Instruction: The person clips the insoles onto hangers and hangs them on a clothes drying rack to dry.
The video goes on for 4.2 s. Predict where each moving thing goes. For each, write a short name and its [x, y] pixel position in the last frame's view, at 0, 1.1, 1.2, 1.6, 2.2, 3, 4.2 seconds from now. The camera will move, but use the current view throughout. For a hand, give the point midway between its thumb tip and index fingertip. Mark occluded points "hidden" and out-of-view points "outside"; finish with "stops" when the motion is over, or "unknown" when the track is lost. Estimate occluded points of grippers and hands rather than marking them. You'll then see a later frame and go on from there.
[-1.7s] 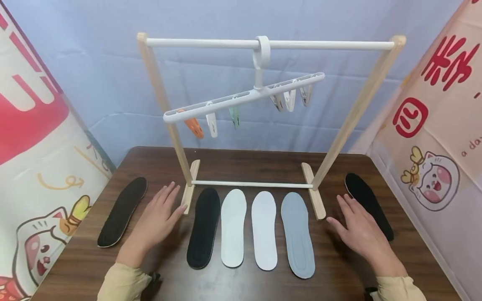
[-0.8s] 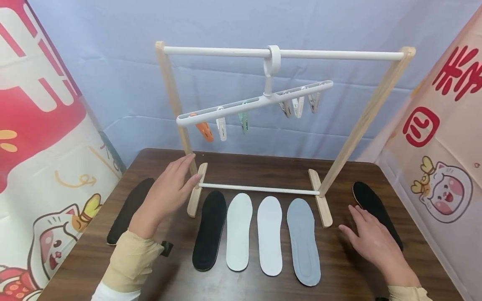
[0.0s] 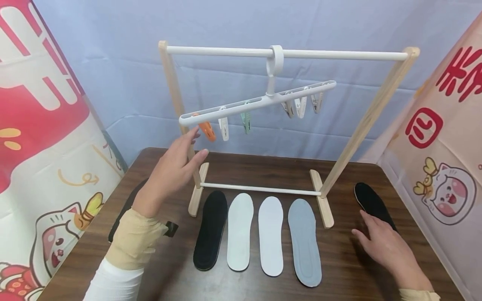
left hand: [209, 139] [220, 132] [221, 133] [219, 133] [220, 136] [214, 133] [213, 132]
right hand: [362, 221] [381, 221] [382, 221] [386, 222] [388, 226] [392, 227] [392, 219]

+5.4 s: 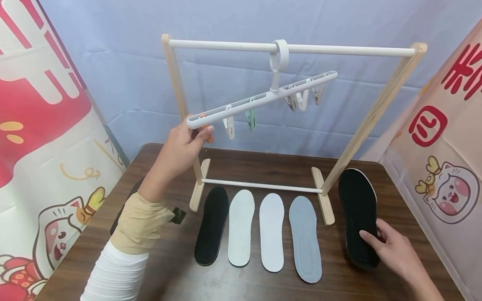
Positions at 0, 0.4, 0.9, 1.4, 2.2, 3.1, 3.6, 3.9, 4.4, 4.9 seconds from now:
black insole: [360, 218] [351, 216] [340, 213] [328, 210] [313, 205] [300, 204] [293, 205] [288, 204] [280, 203] [273, 202]
right hand: [367, 228] [359, 227] [349, 222] [338, 219] [325, 215] [313, 216] [306, 215] [300, 213] [294, 214] [288, 214]

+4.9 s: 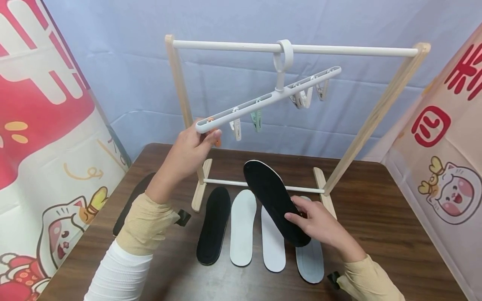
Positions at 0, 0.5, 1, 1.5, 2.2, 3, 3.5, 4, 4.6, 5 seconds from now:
black insole: [276, 202] [272, 202] [268, 202] [263, 202] [256, 204] [251, 205] [246, 204] [243, 203] [241, 200] [240, 198]
right hand: [290, 214] [289, 214] [284, 213] [280, 214] [275, 216] [270, 217] [262, 215] [257, 213] [255, 210] [253, 208]

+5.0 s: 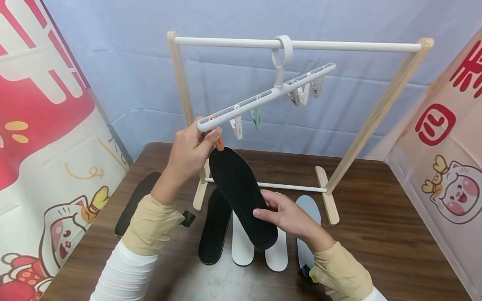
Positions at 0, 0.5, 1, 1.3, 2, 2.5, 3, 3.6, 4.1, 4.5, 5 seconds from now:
black insole: [242, 197] [242, 196] [241, 196] [240, 195] [239, 195] [238, 193] [234, 188] [228, 180] stops
right hand: [256, 208] [253, 205] [251, 205] [248, 205] [247, 204] [247, 205] [247, 206] [257, 202] [264, 202] [270, 203] [278, 204]

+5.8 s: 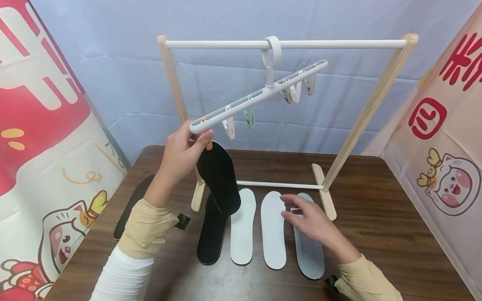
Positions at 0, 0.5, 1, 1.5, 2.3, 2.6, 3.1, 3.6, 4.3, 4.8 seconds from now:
right hand: [287, 204] [291, 207] [298, 209] [304, 210] [313, 215] [315, 218] [317, 223] [319, 226] [322, 231] [319, 233]

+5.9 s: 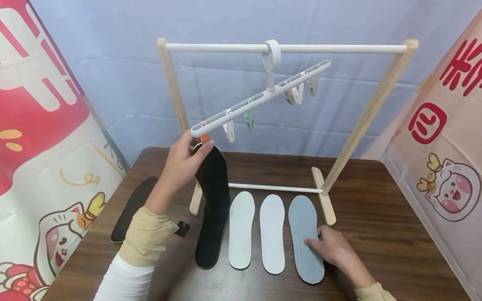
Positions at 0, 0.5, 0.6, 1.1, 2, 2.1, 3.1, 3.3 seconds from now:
left hand: [215, 135] [211, 146] [211, 148] [205, 156] [199, 169] [199, 171] [207, 181] [210, 182]

